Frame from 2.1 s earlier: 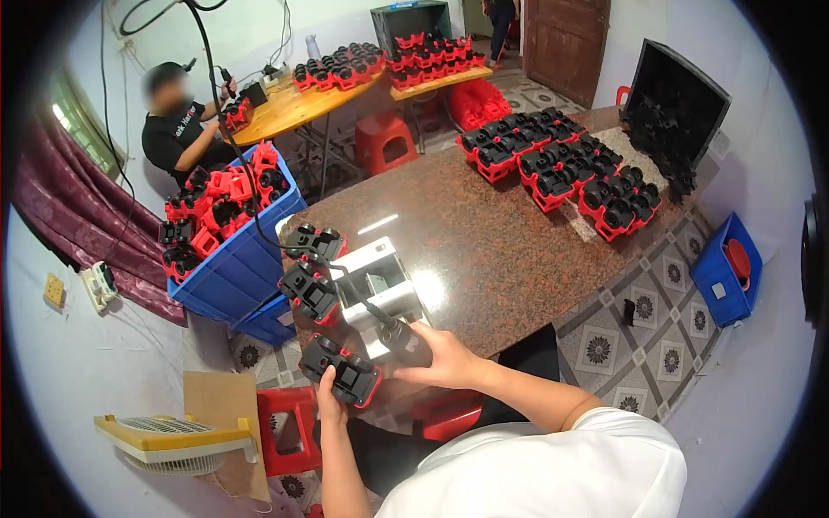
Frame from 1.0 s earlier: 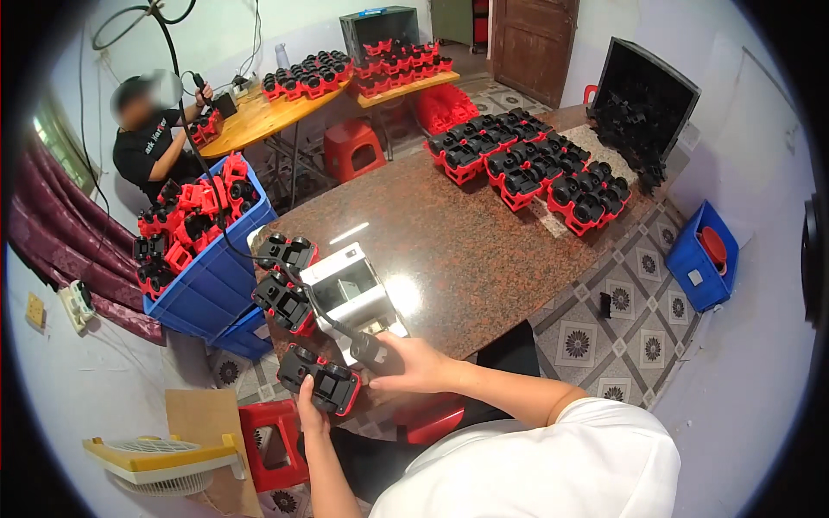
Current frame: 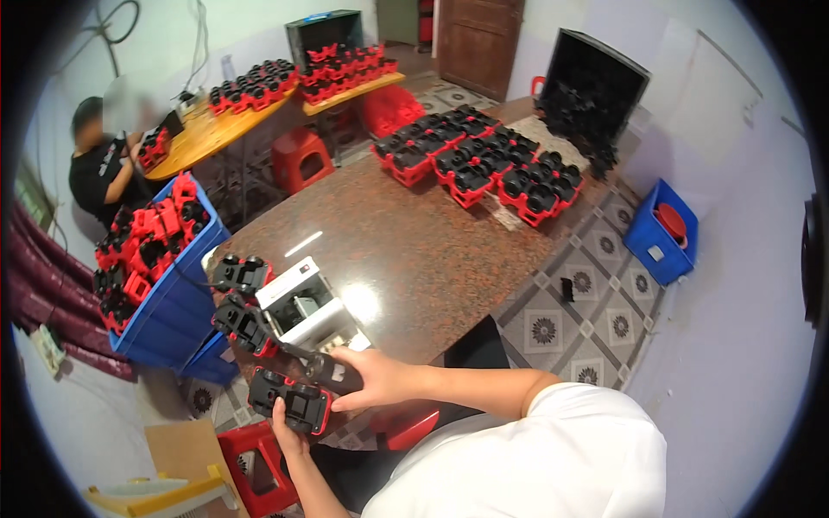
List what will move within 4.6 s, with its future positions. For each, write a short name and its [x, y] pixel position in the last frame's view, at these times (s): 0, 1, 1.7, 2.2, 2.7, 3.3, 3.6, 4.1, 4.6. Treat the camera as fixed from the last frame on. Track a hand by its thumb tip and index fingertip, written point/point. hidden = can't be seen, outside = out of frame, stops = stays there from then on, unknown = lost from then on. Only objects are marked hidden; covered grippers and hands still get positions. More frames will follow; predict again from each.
black corded electric screwdriver: [332, 373] [349, 301] [344, 331] [332, 330] [271, 316] [209, 361] [202, 371] [195, 366] [225, 364]
left hand: [280, 399]/[284, 387] [286, 394]/[276, 380] [287, 394]/[277, 379] [287, 394]/[276, 381] [294, 396]/[279, 384] [291, 397]/[279, 384] [294, 396]/[280, 382] [298, 395]/[280, 383] [267, 406]/[255, 394]
right hand: [337, 404]/[327, 361] [320, 318]/[330, 271] [317, 355]/[322, 304] [307, 351]/[310, 310] [241, 313]/[246, 287] [192, 376]/[193, 353] [191, 400]/[189, 363] [189, 401]/[187, 368] [215, 412]/[193, 338]

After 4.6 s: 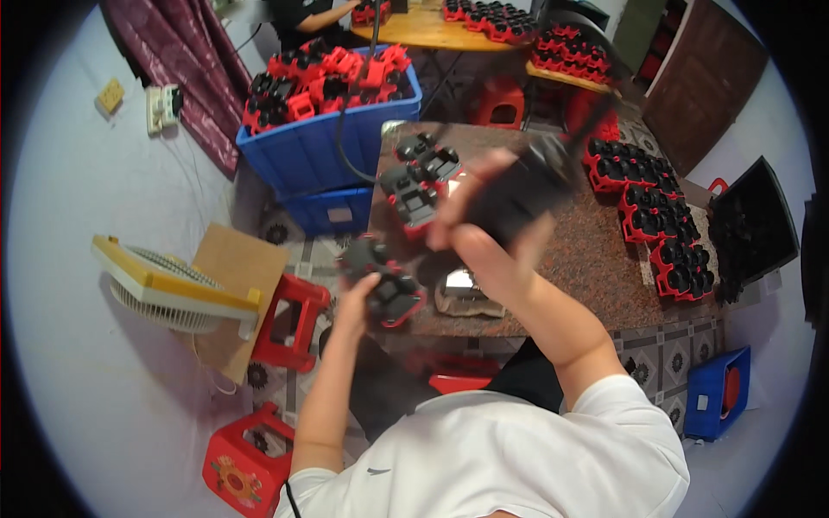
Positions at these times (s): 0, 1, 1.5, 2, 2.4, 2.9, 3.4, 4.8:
black corded electric screwdriver: [508, 205] [698, 321] [699, 352] [709, 325] [692, 301] [691, 310] [542, 251] [500, 213]
red and black toy car: [382, 281] [485, 183] [489, 156] stops
red and black toy car: hidden [703, 195] [690, 187] [679, 254] [687, 251] [599, 320] [432, 281] [425, 280]
left hand: [373, 273]/[364, 257] [497, 157]/[495, 139] [597, 181]/[599, 160] [566, 288]/[571, 267] [553, 240]/[541, 238] [557, 337]/[567, 307] [392, 277]/[387, 267] [399, 270]/[389, 255]
right hand: [450, 237]/[479, 163] [685, 329]/[699, 304] [680, 360]/[703, 334] [702, 336]/[709, 309] [688, 312]/[696, 280] [704, 327]/[710, 274] [502, 255]/[535, 219] [474, 207]/[489, 193]

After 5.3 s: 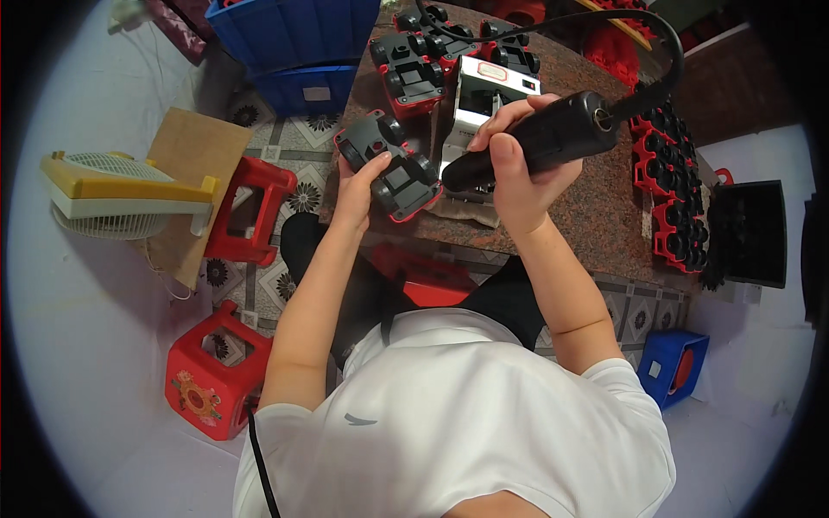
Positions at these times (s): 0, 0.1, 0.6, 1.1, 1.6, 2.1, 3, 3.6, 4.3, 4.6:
black corded electric screwdriver: [534, 142] [526, 145] [496, 123] [580, 145] [559, 168] [512, 140] [483, 148] [612, 135] [564, 171] [562, 171]
right hand: [492, 134]/[528, 93] [479, 138]/[521, 94] [439, 136]/[468, 92] [538, 131]/[582, 96] [507, 160]/[557, 125] [478, 127]/[496, 90] [423, 171]/[474, 94] [605, 109]/[633, 91] [515, 164]/[569, 129] [525, 160]/[574, 130]

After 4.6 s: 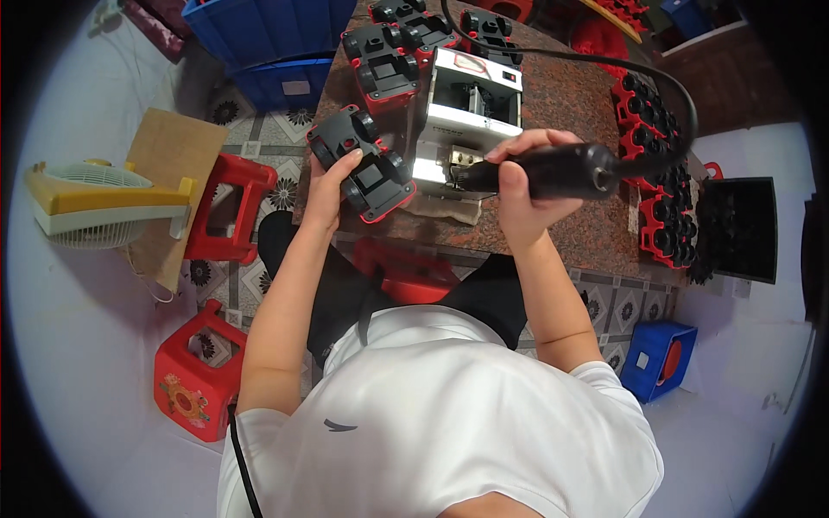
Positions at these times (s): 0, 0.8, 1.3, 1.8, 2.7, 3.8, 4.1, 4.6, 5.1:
black corded electric screwdriver: [541, 172] [556, 186] [544, 170] [558, 170] [526, 175] [538, 173] [531, 133] [462, 144] [367, 197]
left hand: [357, 154]/[342, 135] [359, 153]/[344, 136] [357, 154]/[344, 135] [359, 153]/[344, 136] [359, 154]/[343, 136] [359, 152]/[344, 136] [358, 152]/[344, 133] [362, 152]/[346, 134] [344, 131]/[309, 108]
right hand: [500, 161]/[556, 127] [511, 182]/[564, 133] [512, 156]/[564, 122] [519, 159]/[568, 117] [472, 161]/[535, 128] [501, 161]/[552, 126] [502, 108]/[536, 89] [438, 128]/[457, 91] [321, 230]/[342, 176]

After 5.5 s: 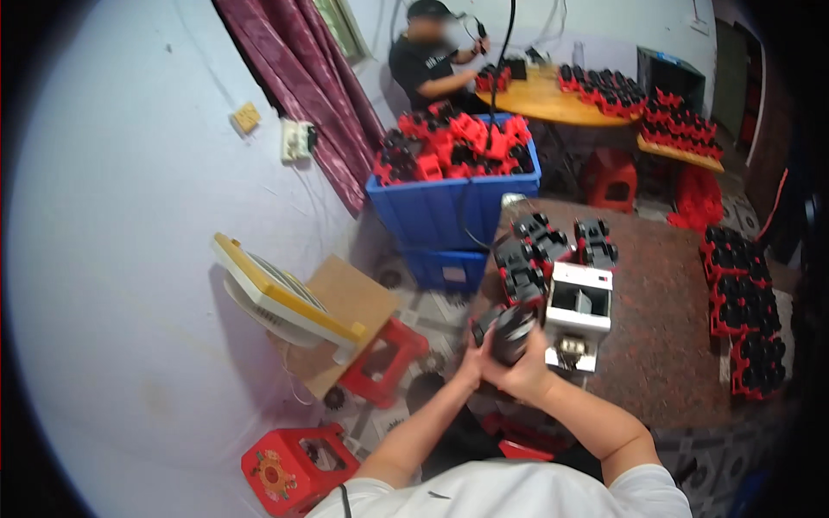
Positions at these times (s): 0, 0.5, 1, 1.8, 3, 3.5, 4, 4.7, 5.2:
black corded electric screwdriver: [510, 337] [613, 327] [610, 335] [610, 334] [565, 255] [635, 296] [608, 336] [604, 339] [569, 273]
red and black toy car: [488, 330] [499, 352] stops
left hand: [494, 325]/[472, 304] [495, 344]/[499, 336] [493, 342]/[496, 336] [495, 346]/[494, 334] stops
right hand: [475, 354]/[496, 318] [584, 324]/[610, 302] [576, 334]/[606, 308] [580, 332]/[606, 309] [542, 241]/[559, 229] [614, 280]/[643, 262] [573, 339]/[607, 309] [569, 340]/[594, 317] [544, 258]/[566, 248]

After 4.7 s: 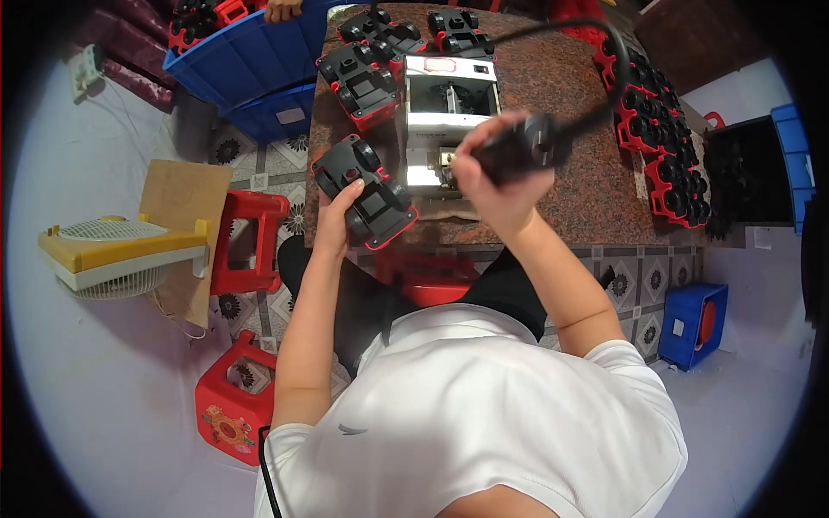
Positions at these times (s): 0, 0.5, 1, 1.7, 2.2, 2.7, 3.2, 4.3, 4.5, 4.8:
black corded electric screwdriver: [516, 152] [440, 55] [371, 47] [392, 30] [549, 134] [517, 158] [498, 122] [357, 60] [317, 68] [299, 78]
right hand: [459, 156]/[493, 120] [392, 39]/[430, 20] [317, 65]/[356, 29] [340, 36]/[367, 9] [500, 131]/[544, 88] [460, 166]/[507, 119] [453, 126]/[487, 84] [313, 59]/[341, 31] [266, 92]/[299, 51] [252, 110]/[283, 64]

